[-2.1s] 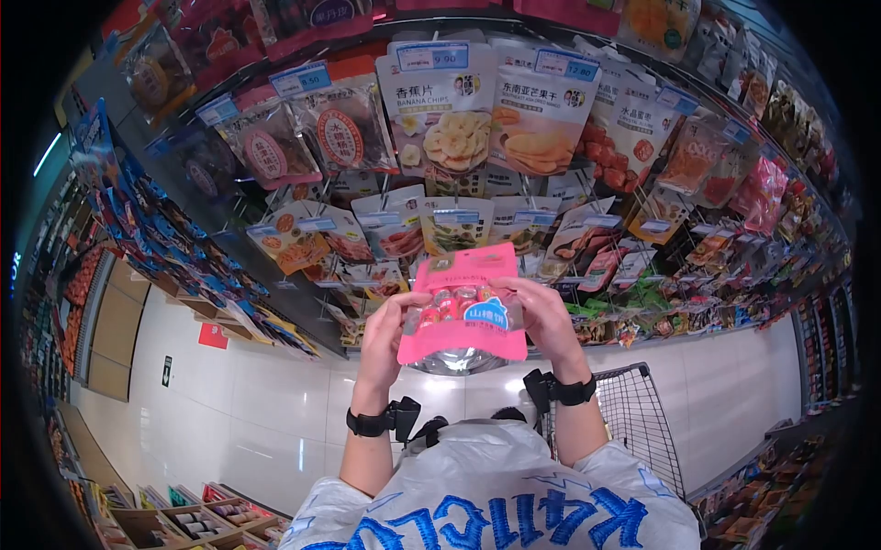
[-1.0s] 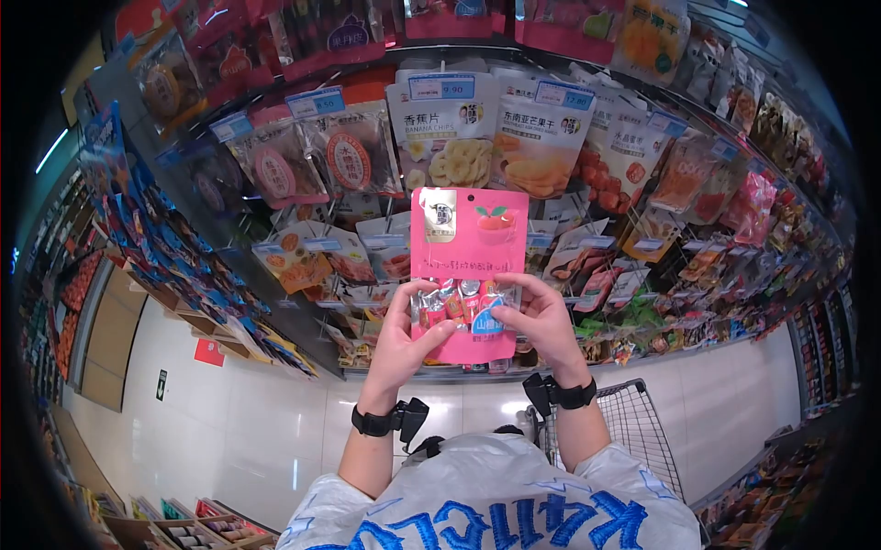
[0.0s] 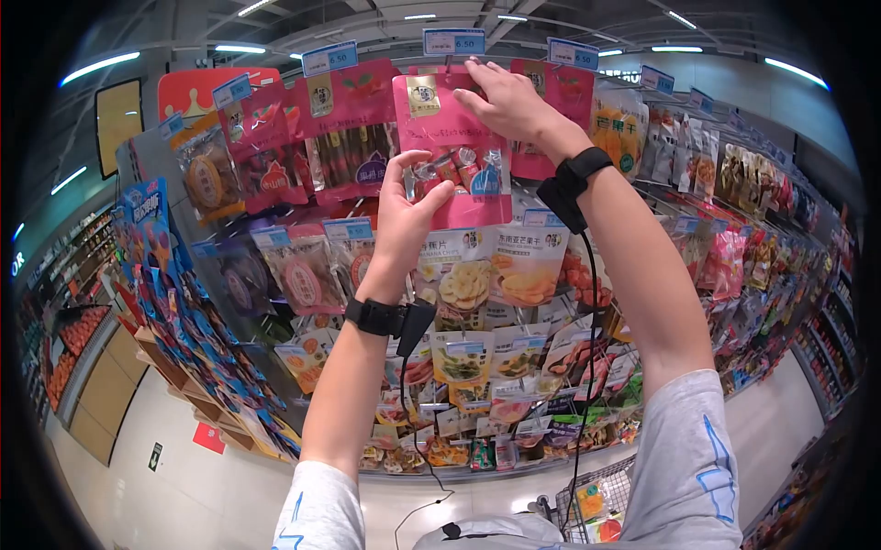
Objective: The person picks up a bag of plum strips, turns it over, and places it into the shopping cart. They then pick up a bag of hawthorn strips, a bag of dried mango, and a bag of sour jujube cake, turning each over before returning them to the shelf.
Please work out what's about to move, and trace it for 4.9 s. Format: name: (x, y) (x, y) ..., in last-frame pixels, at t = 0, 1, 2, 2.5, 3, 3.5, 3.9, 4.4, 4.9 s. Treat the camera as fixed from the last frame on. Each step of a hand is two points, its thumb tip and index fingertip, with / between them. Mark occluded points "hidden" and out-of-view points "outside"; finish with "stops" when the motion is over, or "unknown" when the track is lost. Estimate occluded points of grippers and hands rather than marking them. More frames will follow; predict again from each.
pink hawthorn snack bag with blue label: (453, 148) (461, 107) (451, 114) (460, 135) stops
pink hawthorn snack bag with green label: hidden hidden hidden hidden outside outside outside outside (657, 529)
left hand: (451, 183)/(431, 154) (453, 121)/(437, 104) (452, 154)/(422, 128) (494, 317)/(490, 296) (613, 466)/(612, 460) (621, 538)/(617, 536) outside outside (666, 518)/(660, 522)
right hand: (459, 93)/(469, 58) (477, 57)/(471, 19) (486, 157)/(498, 152) (529, 377)/(538, 343) (593, 519)/(593, 514) outside outside outside (679, 532)/(674, 528)

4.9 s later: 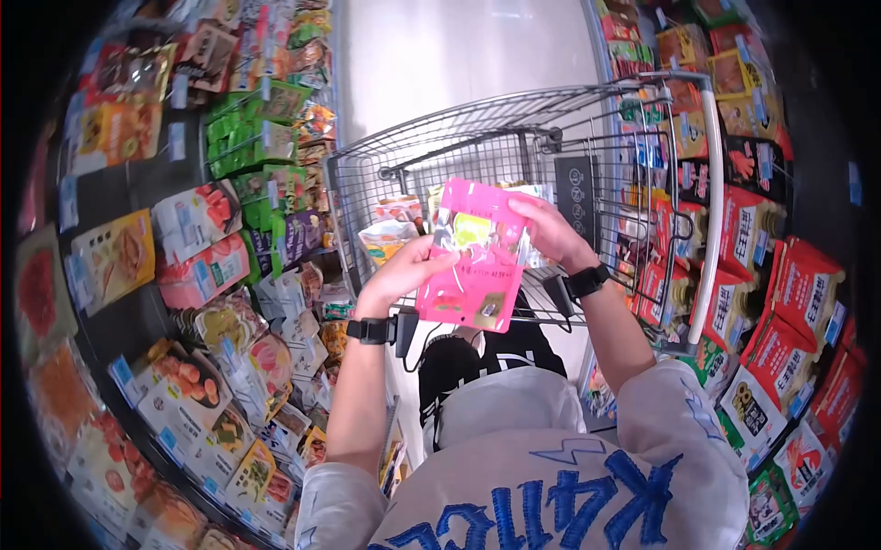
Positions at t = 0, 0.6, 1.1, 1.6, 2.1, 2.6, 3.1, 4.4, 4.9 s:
pink hawthorn snack bag with green label: (475, 254) (271, 423) (271, 522) (234, 531) (226, 541) (238, 547) outside outside outside
left hand: (457, 252)/(462, 249) (332, 468)/(310, 443) (289, 545)/(276, 534) outside/(266, 548) outside outside outside outside outside
right hand: (514, 201)/(495, 195) (293, 422)/(277, 398) (304, 547)/(281, 523) (263, 549)/(258, 542) outside/(238, 546) outside/(252, 549) outside outside outside

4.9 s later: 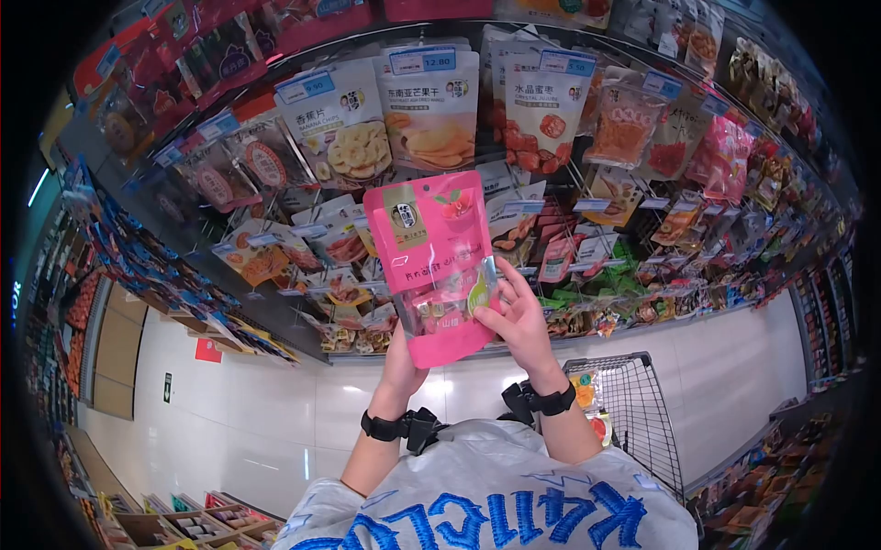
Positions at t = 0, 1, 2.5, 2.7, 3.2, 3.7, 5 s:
pink hawthorn snack bag with green label: (435, 268) (449, 316) (457, 248) (444, 198) (410, 6) outside outside
left hand: (403, 308)/(431, 290) (418, 315)/(407, 295) (387, 277)/(408, 261) (415, 279)/(384, 229) (389, 90)/(344, 48) (423, 9)/outside outside
right hand: (481, 309)/(493, 262) (497, 304)/(494, 294) (497, 273)/(491, 255) (502, 246)/(495, 221) outside outside outside

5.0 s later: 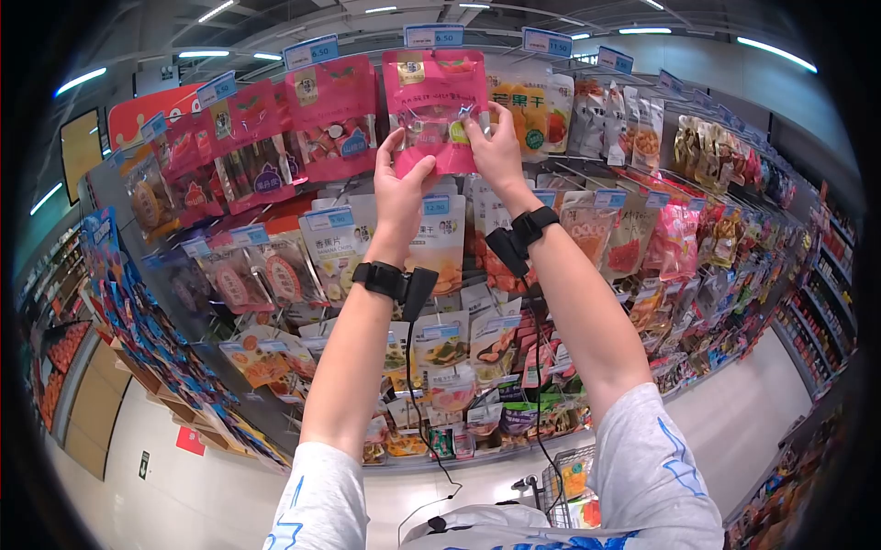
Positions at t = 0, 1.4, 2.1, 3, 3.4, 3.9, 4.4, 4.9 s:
clear bag of dried mango: (573, 477) (573, 477) (573, 477) (573, 477) (577, 477) (579, 483) (623, 445) (548, 395)
wire shopping cart: (581, 492) (631, 536) (662, 520) (680, 491) stops
left hand: (430, 156)/(404, 132) (595, 499)/(592, 492) (634, 477)/(629, 473) (652, 442)/(646, 441) (644, 449)/(638, 442) (643, 445)/(642, 437) (667, 419)/(661, 426) (591, 378)/(594, 376)
right hand: (466, 120)/(489, 106) outside (617, 543)/(615, 545) (649, 493)/(647, 500) (640, 470)/(639, 475) (650, 463)/(649, 463) (689, 427)/(684, 425) (634, 413)/(625, 402)

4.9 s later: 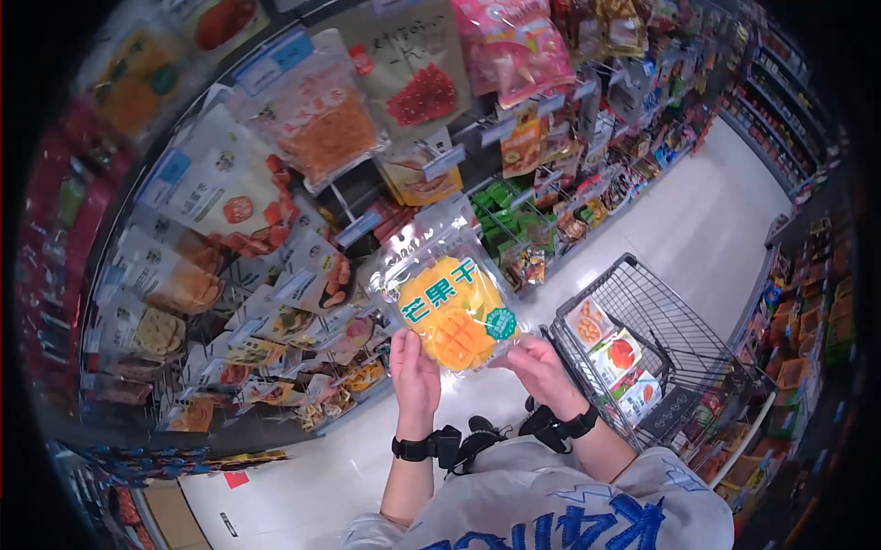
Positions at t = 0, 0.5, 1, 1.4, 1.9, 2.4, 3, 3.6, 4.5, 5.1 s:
clear bag of dried mango: (443, 293) (386, 301) (390, 289) (346, 309) (372, 310) (384, 288) (355, 317) (392, 315) (384, 316) (420, 334)
left hand: (408, 334)/(415, 327) (354, 400)/(327, 371) (336, 406)/(304, 391) (357, 423)/(333, 385) (343, 414)/(342, 388) (345, 412)/(311, 393) (336, 407)/(336, 388) (363, 399)/(348, 384) (355, 401)/(333, 392) (305, 420)/(327, 386)
right hand: (507, 358)/(492, 340) (415, 383)/(397, 364) (398, 373)/(383, 351) (376, 425)/(348, 391) (386, 382)/(369, 349) (391, 371)/(378, 333) (389, 439)/(366, 410) (407, 366)/(393, 319) (403, 360)/(396, 324) (431, 328)/(411, 334)

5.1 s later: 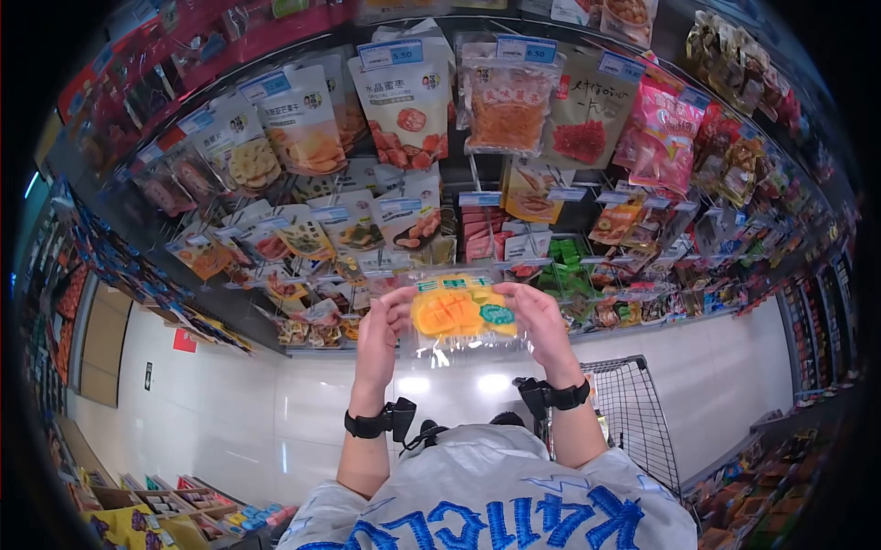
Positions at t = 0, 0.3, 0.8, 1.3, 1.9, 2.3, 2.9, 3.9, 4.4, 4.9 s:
clear bag of dried mango: (461, 311) (454, 277) (429, 242) (352, 66) outside outside outside hidden hidden hidden
left hand: (377, 299)/(406, 287) (366, 296)/(410, 290) (396, 277)/(382, 239) (333, 115)/(312, 79) outside outside outside (506, 320)/(509, 297) (585, 422)/(588, 415) (607, 427)/(600, 421)
right hand: (519, 290)/(496, 289) (534, 275)/(498, 282) (491, 265)/(481, 239) (423, 30)/outside outside unknown

